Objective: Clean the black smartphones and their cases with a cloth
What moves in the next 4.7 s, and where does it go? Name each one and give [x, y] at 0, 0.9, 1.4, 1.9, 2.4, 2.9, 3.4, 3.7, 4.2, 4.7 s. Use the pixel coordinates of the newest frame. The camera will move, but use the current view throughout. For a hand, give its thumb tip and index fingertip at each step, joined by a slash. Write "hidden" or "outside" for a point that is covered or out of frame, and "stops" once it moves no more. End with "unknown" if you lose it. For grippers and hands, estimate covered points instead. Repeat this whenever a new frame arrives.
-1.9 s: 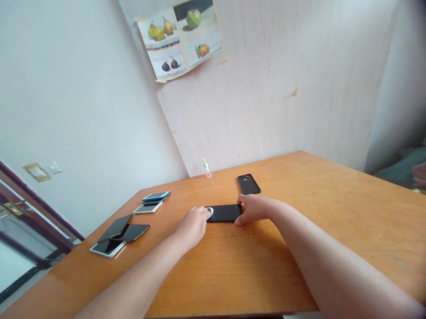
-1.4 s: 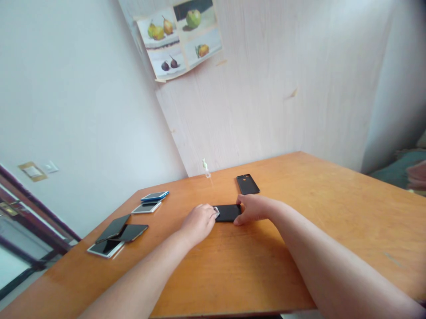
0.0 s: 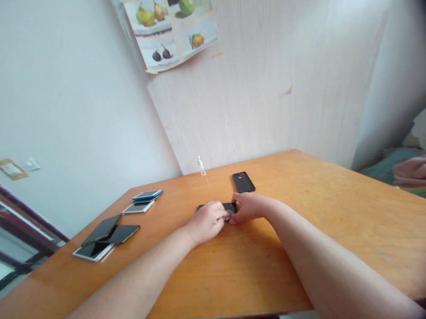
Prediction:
small light grey cloth: [228, 215] [203, 205] [217, 209] [234, 208] [201, 214] [229, 215] [197, 212] [199, 208] [203, 207] [205, 208]
left hand: [223, 218]/[233, 220] [202, 208]/[206, 213] [213, 213]/[218, 215] [231, 216]/[236, 218] [198, 218]/[206, 219] [225, 219]/[234, 222] [193, 215]/[201, 215] [195, 213]/[203, 214] [197, 211]/[206, 211] [204, 213]/[210, 215]

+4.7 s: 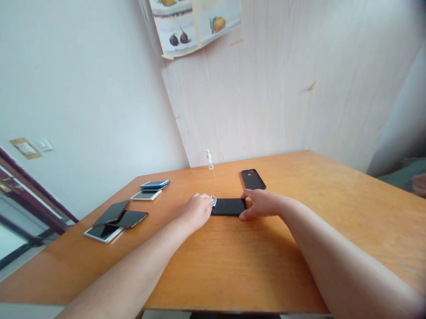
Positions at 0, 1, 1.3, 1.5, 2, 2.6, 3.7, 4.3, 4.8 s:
black smartphone: [226, 206] [226, 207] [225, 206] [225, 206] [225, 206] [226, 207] [227, 207] [220, 213] [220, 213]
small light grey cloth: [213, 201] [222, 201] [233, 201] [240, 202] [233, 205] [225, 207] [216, 206] [215, 208] [211, 206]
left hand: [212, 206]/[218, 209] [235, 219]/[226, 200] [248, 219]/[238, 200] [256, 222]/[248, 203] [252, 230]/[241, 204] [241, 237]/[234, 207] [213, 208]/[214, 211] [209, 196]/[211, 203] [205, 196]/[209, 200]
right hand: [243, 220]/[243, 202] [243, 220]/[243, 202] [243, 218]/[243, 202] [243, 217]/[243, 203] [242, 218]/[242, 201] [243, 220]/[242, 200] [240, 210]/[243, 191] [219, 200]/[223, 206] [217, 203]/[217, 207]

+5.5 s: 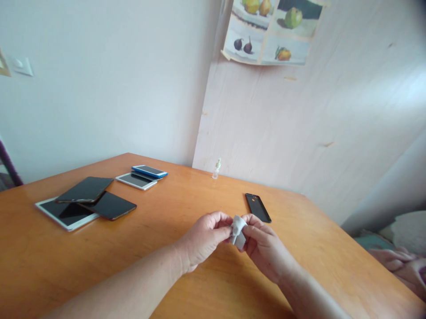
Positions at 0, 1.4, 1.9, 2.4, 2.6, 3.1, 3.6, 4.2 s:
small light grey cloth: [238, 231] [258, 221] [256, 231] [230, 246] [254, 230] [248, 226] [242, 222] [247, 221]
left hand: [238, 231]/[239, 228] [216, 241]/[218, 218] [227, 259]/[220, 229] [227, 256]/[224, 231] [227, 257]/[224, 231] [226, 256]/[224, 230] [226, 257]/[224, 220] [227, 257]/[222, 206]
right hand: [243, 226]/[243, 227] [259, 217]/[258, 220] [260, 229]/[260, 229] [236, 247]/[233, 247] [255, 231]/[253, 233] [248, 228]/[244, 229] [246, 226]/[239, 222] [247, 228]/[243, 219]

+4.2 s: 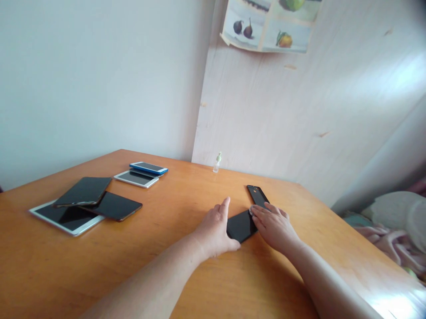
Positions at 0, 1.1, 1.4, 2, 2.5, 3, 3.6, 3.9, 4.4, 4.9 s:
small light grey cloth: [252, 212] [242, 222] [263, 219] [260, 224] [253, 222] [257, 215] [244, 219] [239, 218] [234, 219] [231, 223]
left hand: [237, 247]/[228, 199] [237, 245]/[230, 204] [237, 244]/[232, 206] [237, 244]/[232, 208] [236, 244]/[233, 209] [235, 244]/[234, 209] [237, 244]/[234, 211] [236, 244]/[232, 207] stops
right hand: [253, 218]/[247, 210] [253, 238]/[239, 225] [268, 233]/[254, 222] [266, 239]/[255, 232] [263, 238]/[248, 229] [264, 232]/[250, 220] [248, 230]/[237, 218] [244, 227]/[234, 216] [244, 229]/[233, 216] [239, 234]/[227, 221]

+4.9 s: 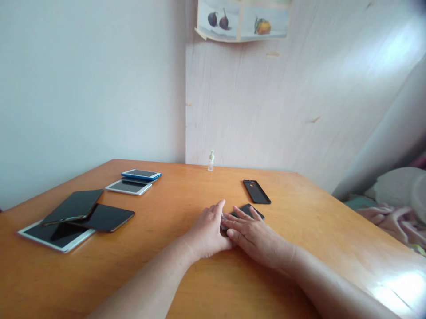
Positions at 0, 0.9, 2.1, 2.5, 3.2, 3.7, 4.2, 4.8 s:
black smartphone: [240, 221] [241, 220] [239, 223] [238, 225] [239, 213] [237, 211] [239, 216] [240, 216]
small light grey cloth: [226, 222] [235, 229] [256, 216] [244, 215] [268, 204] [260, 203] [252, 202] [242, 211]
left hand: [232, 241]/[225, 202] [236, 243]/[229, 206] [236, 246]/[230, 210] [236, 247]/[229, 215] [233, 224]/[229, 223] [226, 211]/[224, 218] [231, 220]/[228, 227] [231, 221]/[229, 229]
right hand: [233, 231]/[222, 220] [252, 246]/[234, 230] [256, 227]/[249, 221] [248, 226]/[240, 219] [264, 197]/[261, 196] [256, 195]/[254, 194] [250, 201]/[247, 204] [244, 208]/[241, 212]

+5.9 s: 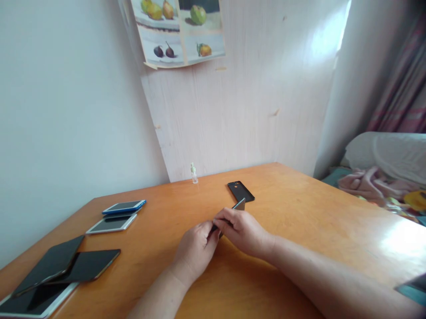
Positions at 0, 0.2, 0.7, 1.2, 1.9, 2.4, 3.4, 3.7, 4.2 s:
small light grey cloth: [239, 202] [242, 198] [243, 197] [241, 198] [232, 204] [231, 201] [231, 204] [227, 207] [232, 206]
left hand: [216, 230]/[216, 238] [217, 230]/[214, 240] [217, 230]/[213, 240] [217, 230]/[212, 240] [217, 231]/[215, 239] [217, 228]/[215, 236] [216, 225]/[213, 234] [215, 225]/[214, 233] [219, 227]/[213, 217]
right hand: [222, 218]/[221, 222] [240, 197]/[240, 203] [239, 197]/[240, 203] [239, 198]/[239, 203] [233, 205]/[232, 210] [234, 204]/[229, 204] [234, 207]/[230, 207] [231, 210]/[227, 210] [235, 208]/[234, 209]

